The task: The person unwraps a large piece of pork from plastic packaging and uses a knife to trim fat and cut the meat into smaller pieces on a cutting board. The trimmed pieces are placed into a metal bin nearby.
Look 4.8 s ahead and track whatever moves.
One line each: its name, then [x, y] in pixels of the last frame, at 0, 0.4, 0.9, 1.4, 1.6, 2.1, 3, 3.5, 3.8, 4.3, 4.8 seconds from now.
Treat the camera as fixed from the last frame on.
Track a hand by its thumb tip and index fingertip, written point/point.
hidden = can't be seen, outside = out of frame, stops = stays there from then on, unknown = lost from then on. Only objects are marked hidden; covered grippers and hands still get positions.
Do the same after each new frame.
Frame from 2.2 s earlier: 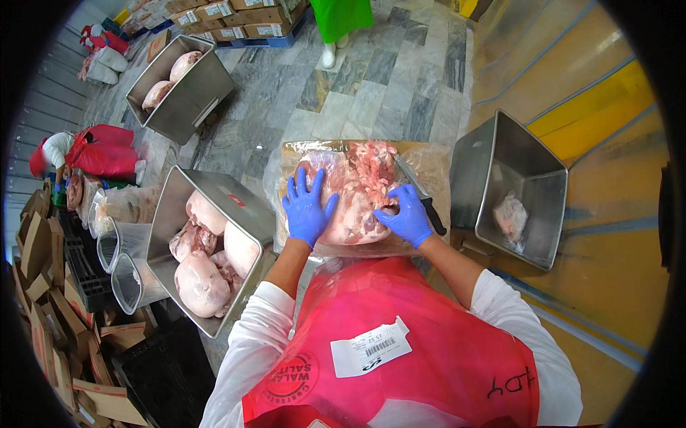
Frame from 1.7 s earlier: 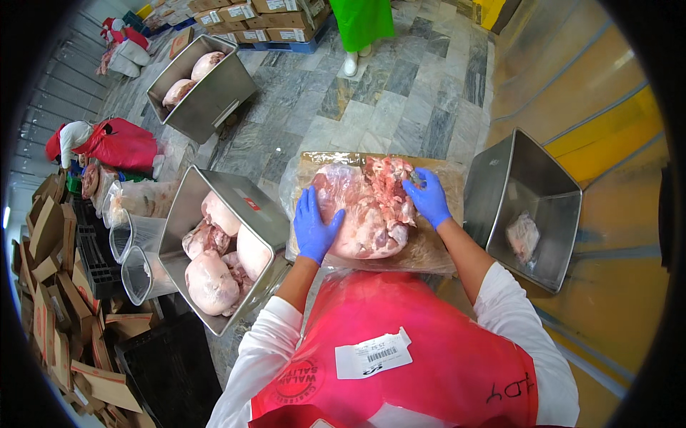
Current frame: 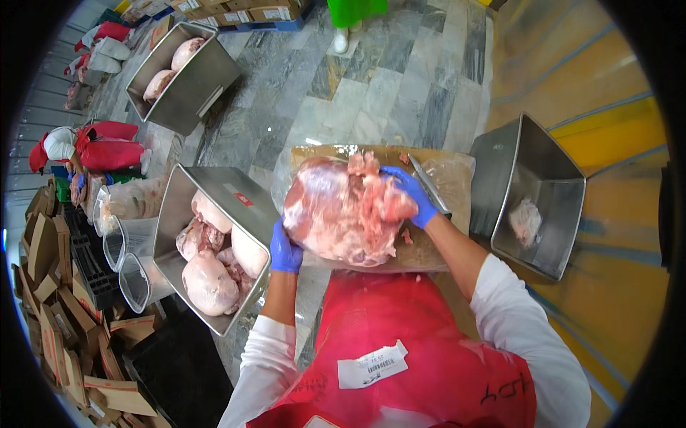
unwrapped trimmed pork leg: [345, 210] [365, 219] [351, 197] [207, 243] [183, 238] stops
left hand: [282, 216]/[293, 208] [298, 210]/[308, 203] [255, 243]/[268, 226] [211, 317]/[230, 288] [220, 337]/[234, 313] [264, 286]/[265, 284] [235, 273]/[223, 268] [348, 123]/[348, 110] [422, 199]/[420, 190] [505, 225]/[501, 221] [503, 205]/[488, 207]
right hand: [390, 180]/[382, 169] [425, 194]/[407, 194] [372, 152]/[355, 151] [70, 311]/[76, 270] [181, 249]/[179, 218] [437, 176]/[423, 176] [475, 317]/[480, 324] [468, 275]/[473, 272] [505, 236]/[508, 233] [518, 233]/[522, 235] [527, 208]/[529, 212]

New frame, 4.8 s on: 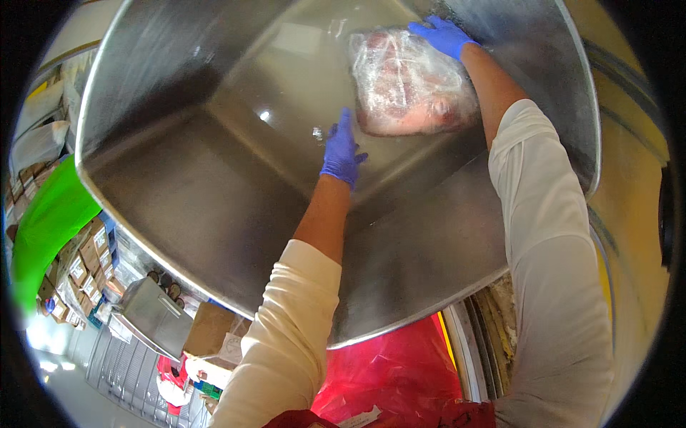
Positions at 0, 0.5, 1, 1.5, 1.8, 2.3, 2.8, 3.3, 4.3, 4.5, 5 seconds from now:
plastic-wrapped pork leg: [411, 83] [387, 123] [357, 160] [267, 413] outside [239, 391] [238, 408] outside outside outside outside
left hand: [348, 111]/[346, 123] [325, 118]/[342, 119] [296, 171]/[307, 171] [244, 326]/[256, 298] [235, 396]/[239, 381] [248, 387]/[261, 372] [249, 394]/[231, 393] [235, 419]/[215, 415] [220, 418]/[218, 398] [220, 420]/[212, 401] [232, 409]/[219, 395]
right hand: [405, 30]/[423, 19] [429, 75]/[417, 84] [406, 102]/[395, 112] [551, 350]/[536, 213] outside [197, 363]/[191, 343] [244, 386]/[220, 381] [246, 421]/[216, 423] [179, 403]/[168, 382] [198, 416]/[191, 401] [213, 408]/[205, 396]

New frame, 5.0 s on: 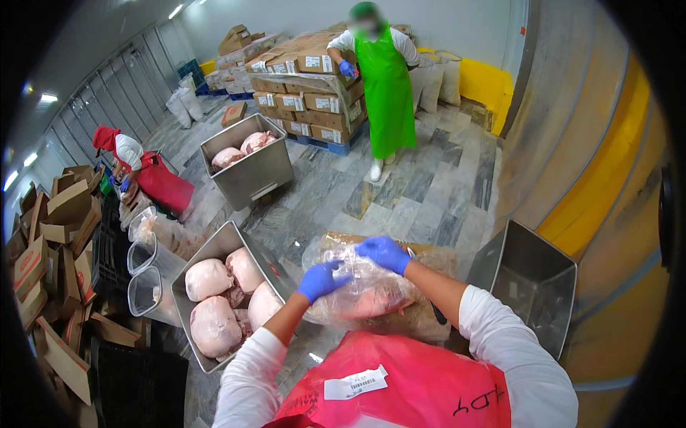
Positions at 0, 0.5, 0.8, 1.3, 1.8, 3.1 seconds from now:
plastic-wrapped pork leg: [361, 284] [363, 283] [363, 283] [371, 279] [368, 280] [375, 277]
left hand: [347, 268]/[345, 255] [354, 265]/[349, 247] [354, 259]/[348, 253] [368, 278]/[361, 257] [367, 302]/[368, 280] [390, 287]/[379, 275]
right hand: [365, 246]/[360, 240] [363, 263]/[359, 251] [362, 264]/[359, 249] [402, 242]/[402, 247] [399, 240]/[403, 243] [398, 269]/[396, 264]

